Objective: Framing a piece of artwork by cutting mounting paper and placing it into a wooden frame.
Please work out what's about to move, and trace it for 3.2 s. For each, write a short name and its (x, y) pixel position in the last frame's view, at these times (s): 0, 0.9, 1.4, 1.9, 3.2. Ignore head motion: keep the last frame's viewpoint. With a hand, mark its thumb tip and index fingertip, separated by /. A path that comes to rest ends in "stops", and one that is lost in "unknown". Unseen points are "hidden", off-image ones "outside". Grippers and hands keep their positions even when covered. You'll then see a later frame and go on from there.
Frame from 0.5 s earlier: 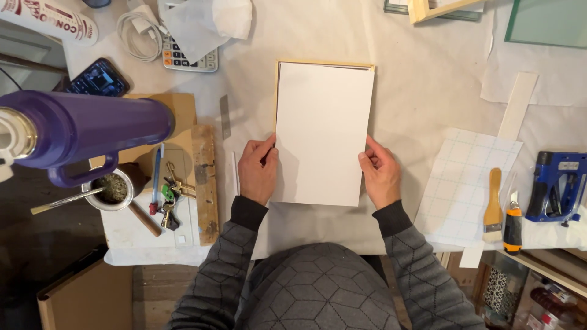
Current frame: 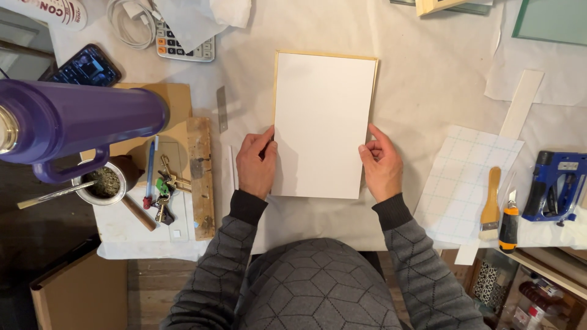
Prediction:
white mounting sheet: (323, 126) (330, 125) (331, 131) (326, 122) (334, 159)
light wooden picture frame: (324, 123) (329, 126) (330, 132) (326, 123) (335, 161)
left hand: (273, 144)/(273, 128) (282, 172)/(276, 153) (284, 174)/(278, 158) (293, 168)/(287, 130) (299, 168)/(287, 151)
right hand: (360, 148)/(370, 125) (374, 176)/(378, 159) (369, 178)/(378, 171) (354, 178)/(368, 139) (374, 170)/(379, 161)

